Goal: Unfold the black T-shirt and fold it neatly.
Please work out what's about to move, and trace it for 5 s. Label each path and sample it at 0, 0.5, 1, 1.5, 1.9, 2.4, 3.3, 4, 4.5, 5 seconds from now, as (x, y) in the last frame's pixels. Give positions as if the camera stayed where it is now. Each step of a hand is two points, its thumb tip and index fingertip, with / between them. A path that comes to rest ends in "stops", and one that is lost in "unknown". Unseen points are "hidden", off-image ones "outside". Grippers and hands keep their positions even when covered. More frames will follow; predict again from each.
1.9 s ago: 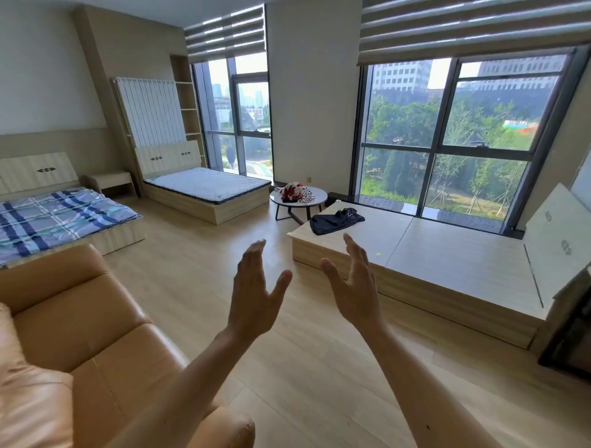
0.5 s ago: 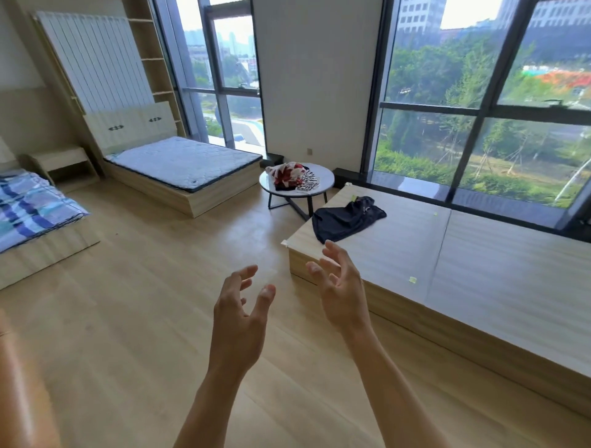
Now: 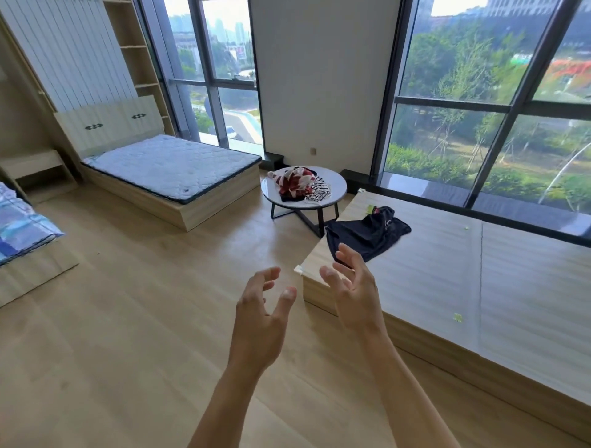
black T-shirt with green trim: (368, 235) (368, 235) (368, 235) (368, 235) (368, 235) (368, 235) (368, 235) (366, 237) (362, 239) (360, 225)
left hand: (289, 277)/(281, 259) (272, 190)/(270, 184) (262, 151)/(262, 149) (282, 135)/(285, 134) (303, 135)/(307, 135) (336, 146)/(339, 148) (345, 223)/(352, 220) (343, 227)/(345, 231) (355, 224)/(365, 216) (353, 210)/(357, 211)
right hand: (319, 257)/(337, 236) (289, 175)/(301, 169) (273, 145)/(283, 141) (293, 134)/(304, 135) (312, 136)/(322, 138) (340, 146)/(349, 150) (351, 216)/(359, 221) (349, 228)/(358, 228) (350, 235)/(350, 233) (362, 216)/(362, 218)

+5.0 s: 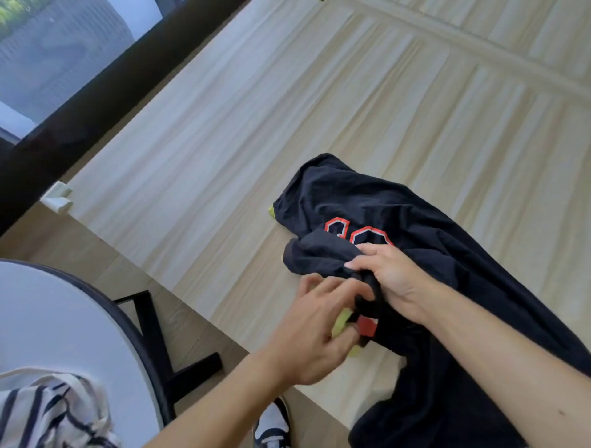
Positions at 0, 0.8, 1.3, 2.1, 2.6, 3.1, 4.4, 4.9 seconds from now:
black T-shirt with green trim: (434, 296) hidden hidden hidden hidden hidden hidden (382, 208)

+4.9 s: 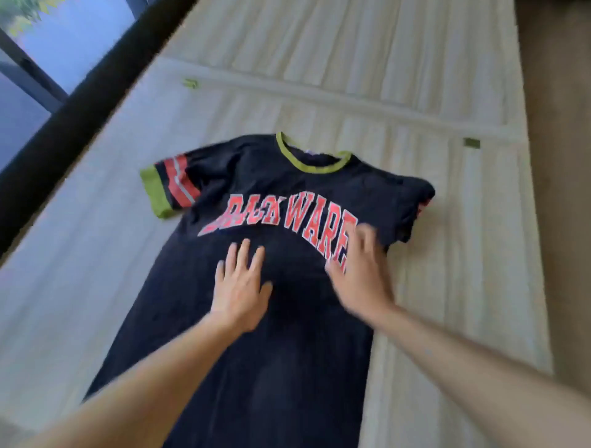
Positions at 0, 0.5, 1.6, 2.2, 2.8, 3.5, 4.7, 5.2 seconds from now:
black T-shirt with green trim: (282, 286) (291, 285) (302, 252) (304, 251) (291, 257) (295, 259) (304, 245) (308, 251)
left hand: (269, 281)/(259, 244) (303, 326)/(280, 297) (326, 290)/(306, 260) (323, 291)/(305, 259) (325, 292)/(306, 259) (315, 278)/(299, 252) (289, 197)/(287, 174) (290, 211)/(278, 184)
right hand: (331, 262)/(348, 228) (355, 324)/(372, 289) (465, 175)/(470, 181) (495, 191)/(491, 199) (360, 189)/(360, 171) (326, 244)/(339, 217) (329, 244)/(342, 218) (342, 177)/(357, 146)

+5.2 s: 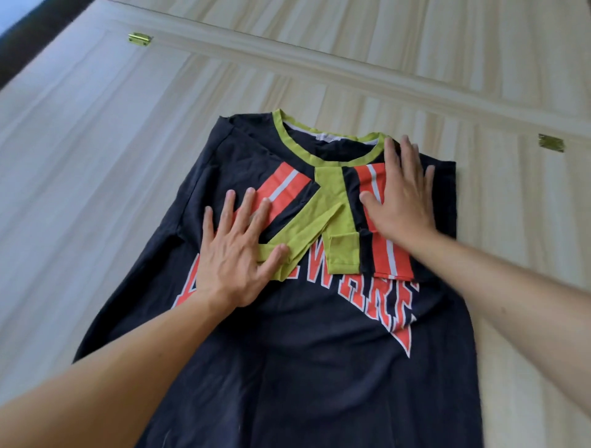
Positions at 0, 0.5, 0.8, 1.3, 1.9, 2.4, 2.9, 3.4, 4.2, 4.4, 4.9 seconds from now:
black T-shirt with green trim: (309, 309) (311, 332) (298, 320) (299, 328) (284, 380) (287, 373) (281, 373) (258, 343) (274, 365) (280, 365) (295, 364)
left hand: (282, 243)/(264, 198) (274, 224)/(259, 193) (277, 169)/(262, 142) (251, 117)/(260, 111) outside outside/(167, 436) (174, 426)/(197, 339) outside (81, 367)/(122, 334) outside/(214, 368) outside/(62, 442)
right hand: (365, 190)/(392, 141) (382, 205)/(399, 166) (392, 190)/(419, 155) (429, 175)/(448, 173) outside outside outside outside (371, 338)/(364, 290) (314, 416)/(318, 335) (355, 427)/(414, 362)

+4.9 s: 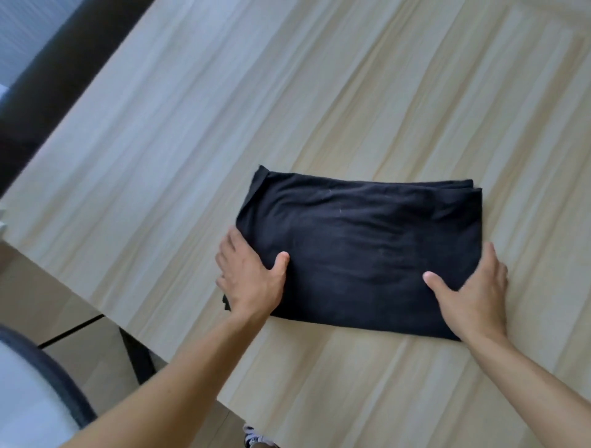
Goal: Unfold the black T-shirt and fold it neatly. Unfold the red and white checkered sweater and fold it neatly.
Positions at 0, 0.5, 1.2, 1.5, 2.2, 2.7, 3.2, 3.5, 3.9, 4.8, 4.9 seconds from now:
black T-shirt with green trim: (360, 254) (335, 210) (183, 177) (177, 177) (180, 171) stops
left hand: (285, 249)/(237, 222) (231, 212)/(228, 200) (101, 216)/(30, 194) (86, 229)/(42, 204) outside outside unknown
right hand: (425, 270)/(486, 241) (332, 165)/(334, 149) (130, 163)/(129, 119) (102, 178)/(106, 133) outside outside unknown

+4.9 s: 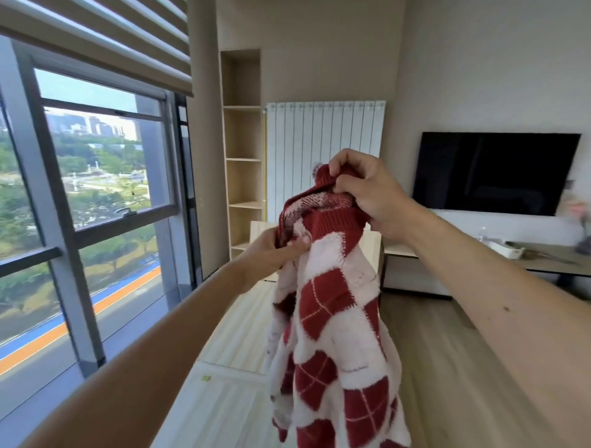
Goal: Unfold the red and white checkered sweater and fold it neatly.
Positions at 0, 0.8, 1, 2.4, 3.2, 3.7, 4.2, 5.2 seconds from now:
red and white checkered sweater: (332, 323) (321, 312) (323, 323) outside outside outside outside outside
left hand: (317, 243)/(310, 239) (304, 157)/(292, 153) (222, 207)/(233, 205) (250, 412)/(244, 408) outside outside outside outside
right hand: (336, 193)/(334, 179) (407, 171)/(398, 186) (399, 169)/(404, 176) (323, 426)/(342, 434) outside outside outside outside

